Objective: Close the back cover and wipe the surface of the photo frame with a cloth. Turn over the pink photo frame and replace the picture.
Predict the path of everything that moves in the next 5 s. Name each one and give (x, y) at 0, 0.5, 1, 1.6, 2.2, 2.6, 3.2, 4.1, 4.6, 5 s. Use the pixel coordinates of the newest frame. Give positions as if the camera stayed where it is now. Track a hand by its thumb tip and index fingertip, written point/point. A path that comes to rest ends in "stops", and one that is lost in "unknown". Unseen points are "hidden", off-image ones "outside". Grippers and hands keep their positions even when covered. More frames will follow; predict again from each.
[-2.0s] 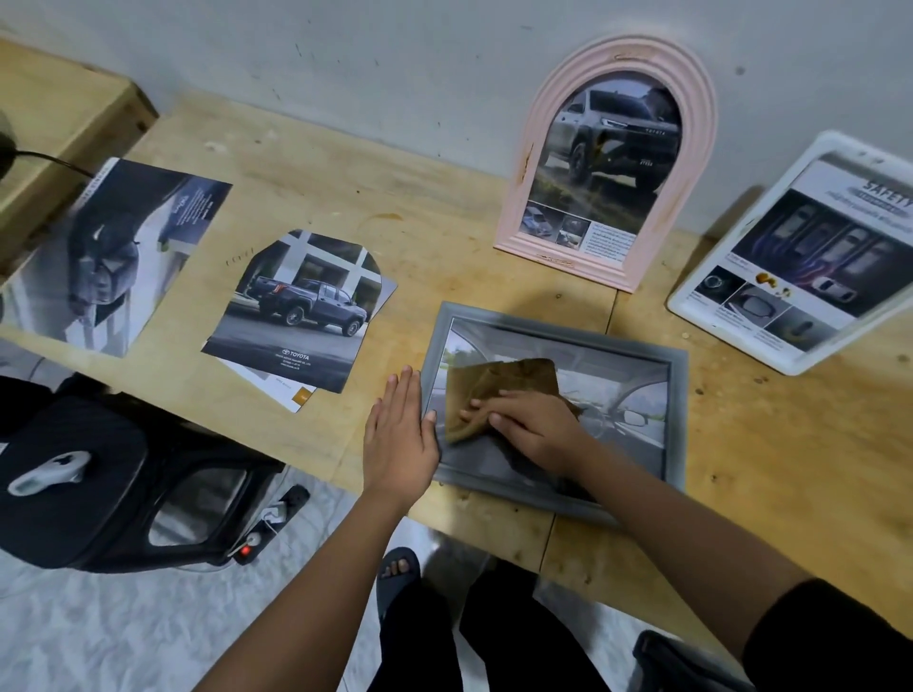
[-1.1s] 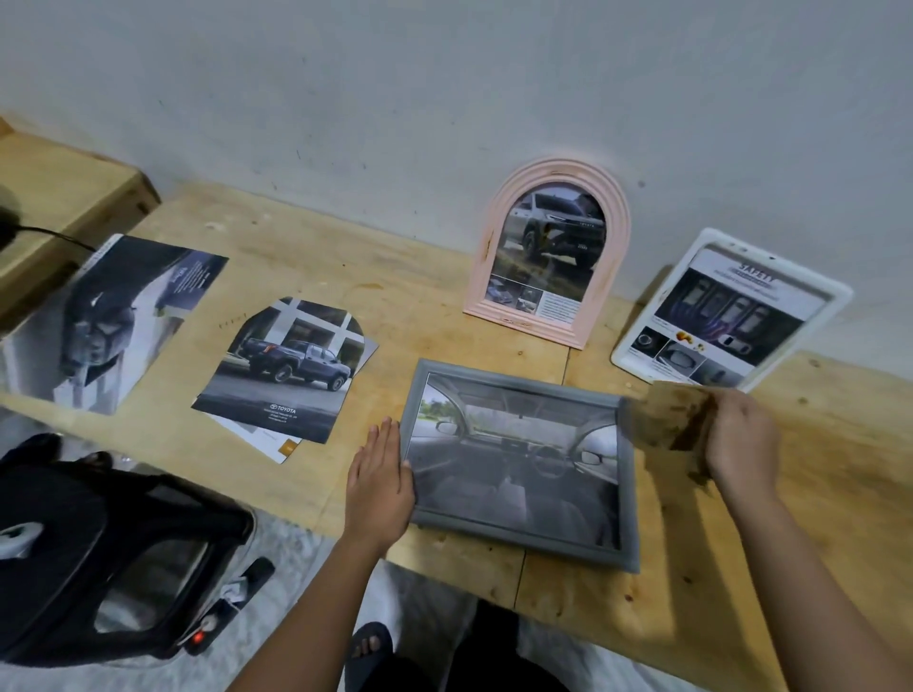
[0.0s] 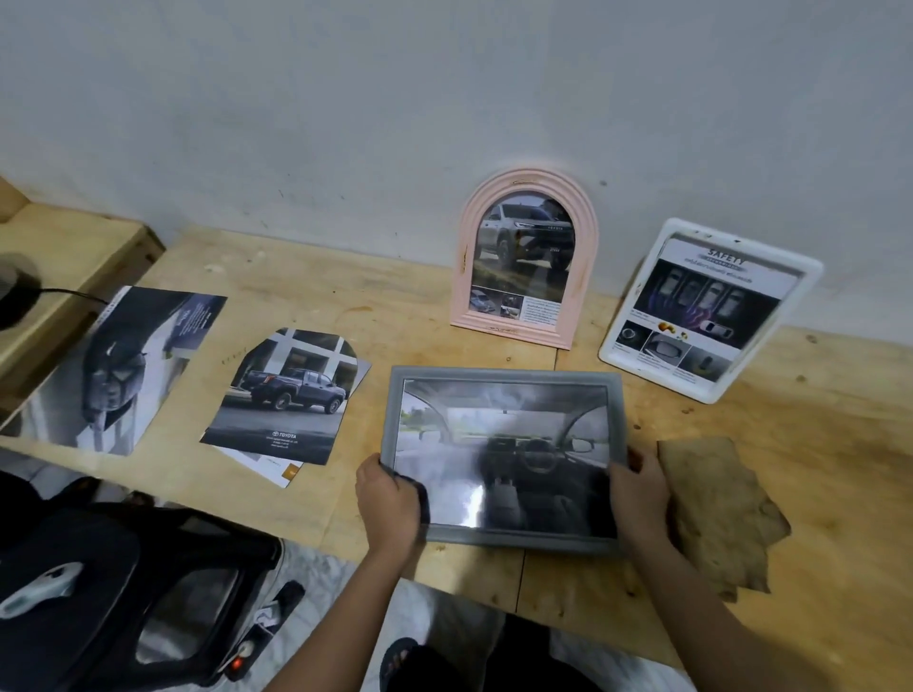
gray rectangular photo frame: (505, 457) (358, 305) (319, 233) (335, 226) stops
pink arched photo frame: (524, 258) (524, 258) (524, 258) (524, 258) (524, 258) (519, 279) (488, 416) (460, 480) (467, 493) (473, 489)
brown arched backing board: hidden hidden hidden hidden hidden hidden (469, 398) (434, 470) (447, 490) (450, 486)
arched SUV and dashboard picture: (522, 258) (522, 258) (522, 258) (522, 258) (522, 258) (515, 276) hidden hidden hidden hidden
left hand: (387, 481)/(391, 465) (238, 331)/(236, 316) (225, 237)/(230, 231) (249, 238)/(256, 228) (426, 196)/(436, 191) (462, 198)/(477, 208) (433, 322)/(454, 334) (389, 494)/(371, 453) (403, 526)/(362, 464) (412, 530)/(363, 466)
right hand: (610, 461)/(622, 442) (460, 318)/(470, 291) (400, 248)/(416, 231) (410, 244)/(427, 229) (556, 350)/(579, 336) (563, 359)/(560, 352) (548, 504)/(550, 495) (435, 436)/(431, 406) (399, 476)/(378, 430) (427, 488)/(398, 450)

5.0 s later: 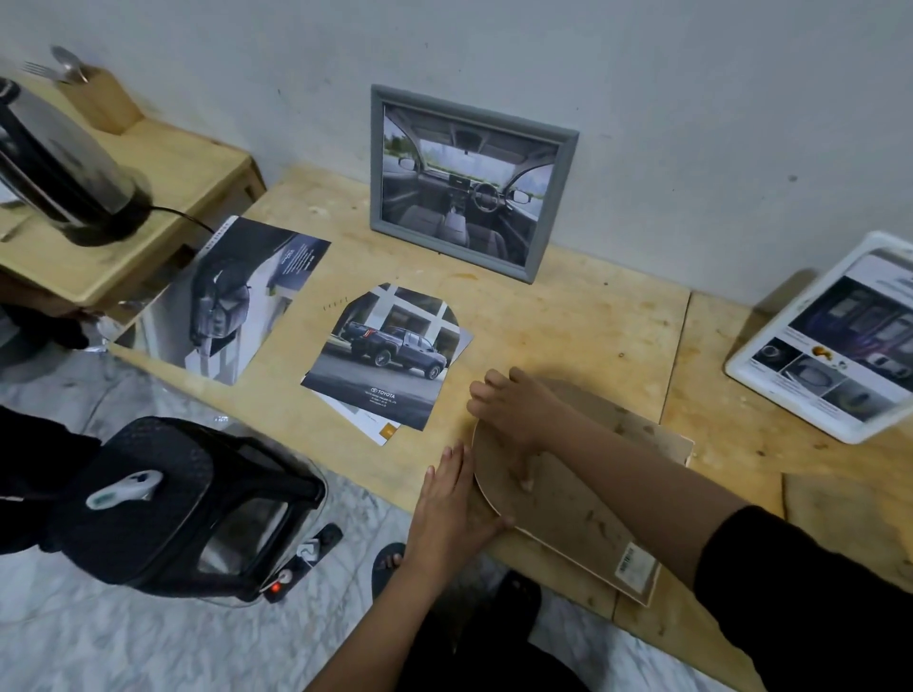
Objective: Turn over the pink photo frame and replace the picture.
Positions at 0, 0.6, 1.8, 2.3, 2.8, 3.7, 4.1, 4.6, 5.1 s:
pink arched photo frame: (582, 488) (569, 494) (577, 464) (583, 466) (582, 469) (586, 480) (582, 462) stops
brown arched backing board: (582, 485) (584, 459) outside outside stops
arched SUV and dashboard picture: hidden (583, 529) (583, 529) (583, 529) (615, 506) (731, 448) (510, 378) (268, 299) (236, 304)
left hand: (520, 518)/(463, 441) (516, 522)/(466, 441) (523, 511)/(475, 440) (533, 516)/(481, 440) (535, 518)/(484, 442) (506, 477)/(491, 447) (446, 451)/(449, 437) (200, 330)/(204, 324) (168, 316)/(162, 304)
right hand: (529, 476)/(502, 431) (503, 419)/(490, 381) outside outside (641, 502)/(667, 493) (723, 486)/(738, 486) (535, 431)/(529, 414) (318, 355)/(320, 347) (261, 332)/(273, 321)

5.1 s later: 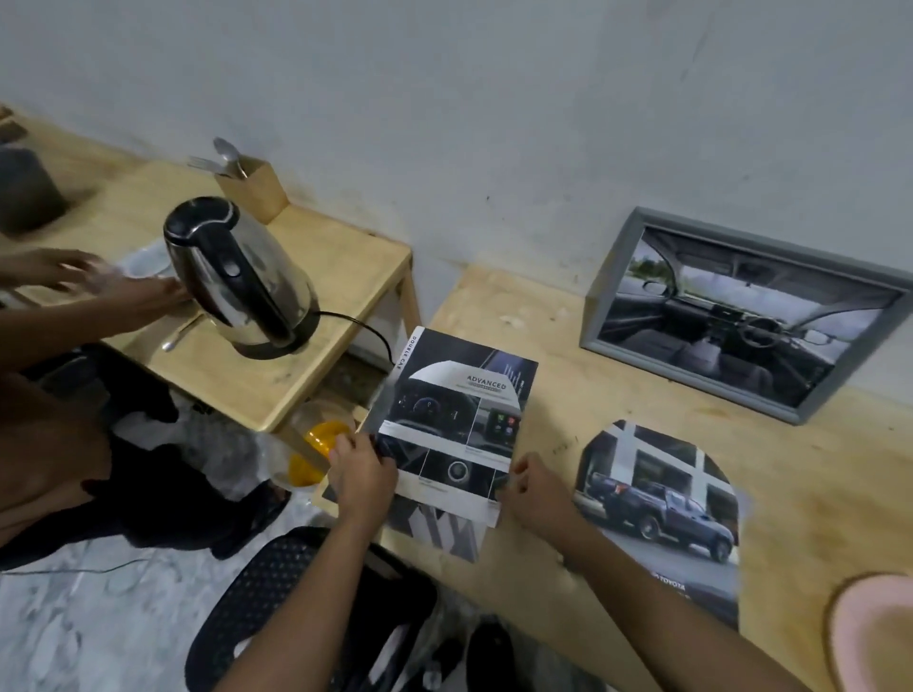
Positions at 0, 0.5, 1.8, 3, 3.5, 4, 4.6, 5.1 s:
arched blue pickup truck picture: (662, 517) (658, 517) outside outside outside outside outside hidden
left hand: (379, 460)/(366, 440) (589, 480)/(572, 444) outside outside outside outside outside outside/(880, 649)
right hand: (500, 489)/(510, 474) (766, 537)/(766, 559) outside outside outside outside outside outside

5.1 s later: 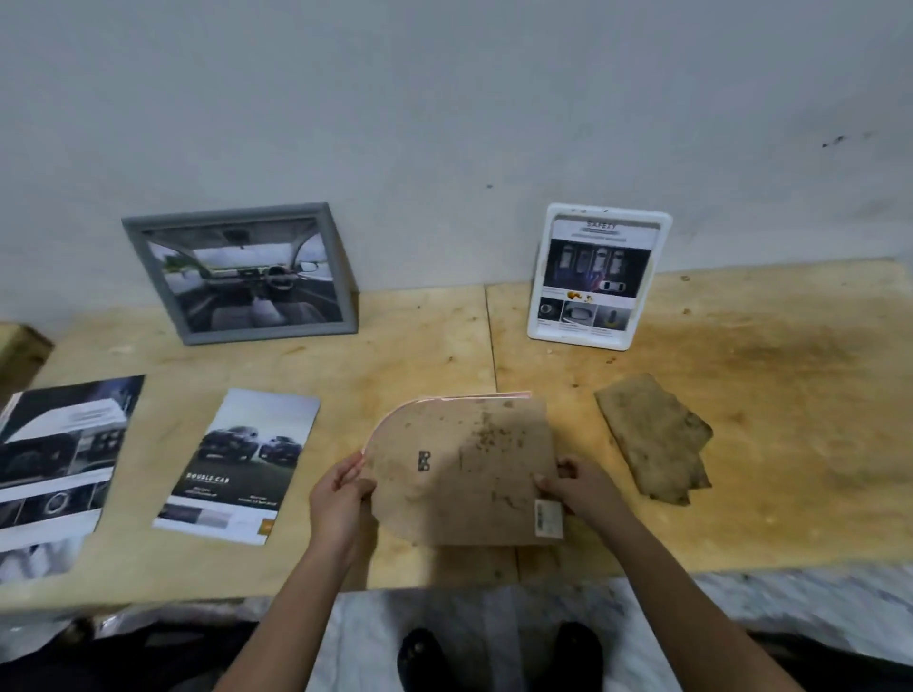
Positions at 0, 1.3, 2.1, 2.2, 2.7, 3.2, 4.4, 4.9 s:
pink arched photo frame: (465, 459) (465, 459) (450, 464) (450, 463) (449, 462) (447, 463) (453, 467) (452, 472)
brown arched backing board: (464, 471) (450, 468) (449, 467) (449, 466) (448, 465) (445, 465) (451, 467) (450, 472)
left hand: (371, 486)/(364, 459) (444, 514)/(402, 438) (364, 459)/(365, 456) (369, 461)/(366, 453) (371, 461)/(364, 452) (387, 494)/(365, 460) (388, 486)/(392, 429) (415, 466)/(378, 428)
right hand: (535, 474)/(544, 468) (486, 504)/(488, 438) (491, 477)/(534, 445) (491, 475)/(532, 447) (495, 467)/(533, 442) (475, 497)/(534, 440) (471, 492)/(478, 423) (495, 468)/(524, 449)

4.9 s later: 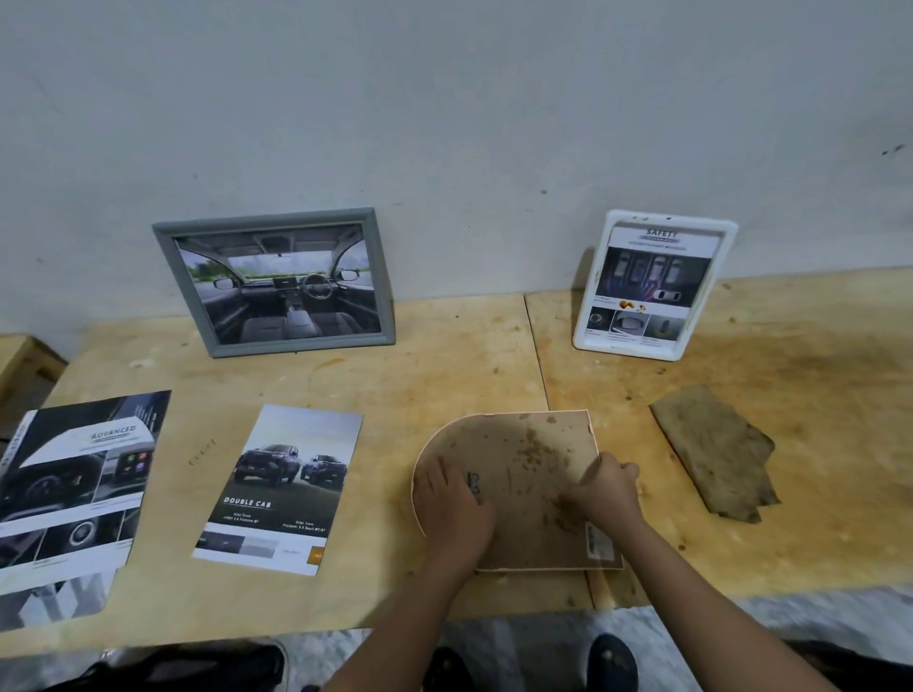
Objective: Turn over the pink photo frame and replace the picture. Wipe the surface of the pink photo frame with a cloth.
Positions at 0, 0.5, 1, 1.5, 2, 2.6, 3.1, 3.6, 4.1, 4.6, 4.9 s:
brown cloth: (716, 451) (716, 451) (716, 451) (716, 451) (723, 425) (560, 424) (472, 479) (480, 493) (523, 523) (649, 532) (668, 535)
pink arched photo frame: (516, 491) (517, 456) (539, 434) (528, 476) (539, 483) (541, 482) (542, 484) (539, 475) stops
brown arched backing board: (516, 491) (517, 456) hidden hidden hidden hidden hidden hidden hidden hidden hidden
arched blue pickup truck picture: hidden hidden hidden (528, 473) (538, 480) (523, 481) (548, 476) (540, 470) (541, 460) (532, 467) (537, 467)
left hand: (480, 486)/(436, 445) (430, 435)/(412, 419) (422, 441)/(418, 423) (452, 509)/(446, 485) (464, 519)/(458, 494) (465, 525)/(444, 492) (457, 523)/(447, 500) (430, 450)/(429, 442) (448, 450)/(445, 439) (446, 451)/(444, 436) (449, 455)/(449, 444)
right hand: (562, 486)/(589, 465) (599, 423)/(604, 419) (664, 427)/(643, 434) (657, 463)/(650, 449) (709, 420)/(709, 412) (530, 430)/(530, 397) (452, 499)/(438, 469) (449, 520)/(436, 478) (473, 553)/(470, 539) (613, 545)/(604, 530) (682, 493)/(671, 507)

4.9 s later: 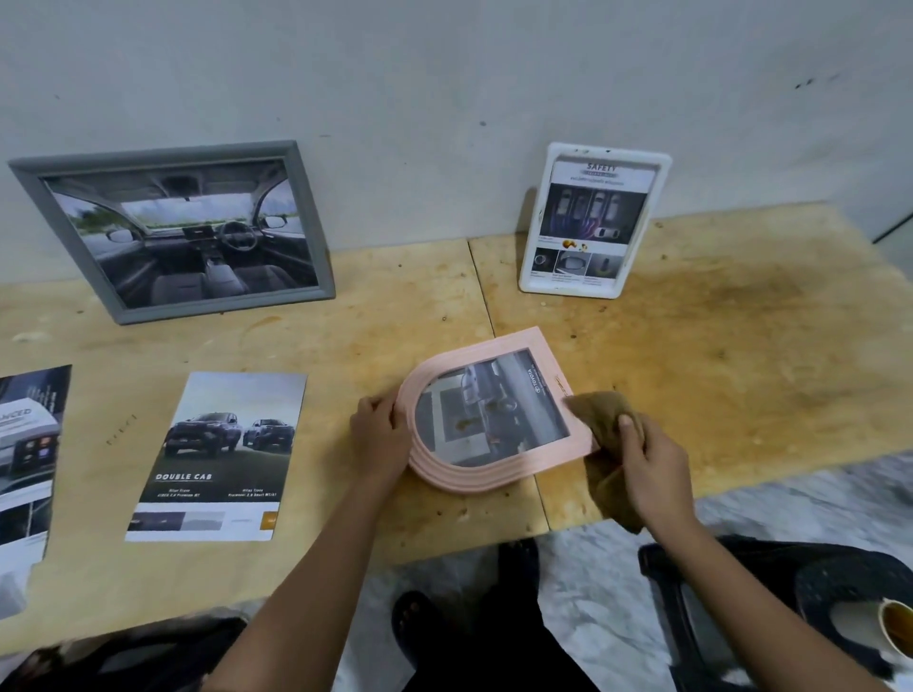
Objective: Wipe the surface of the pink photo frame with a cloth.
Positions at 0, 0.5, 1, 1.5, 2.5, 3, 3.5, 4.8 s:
brown cloth: (613, 457) (563, 467) (592, 417) (568, 366) (491, 351) (555, 367) (621, 464) (660, 397)
left hand: (400, 405)/(400, 395) (414, 419)/(390, 399) (416, 419)/(393, 398) (418, 419)/(392, 399) (417, 421)/(393, 398) (415, 425)/(390, 404) (419, 424)/(393, 403) (417, 416)/(412, 394)
right hand: (626, 416)/(615, 430) (532, 503)/(526, 473) (558, 431)/(562, 417) (523, 366)/(522, 353) (477, 399)/(460, 375) (554, 377)/(554, 384) (630, 405)/(625, 434) (603, 399)/(613, 370)

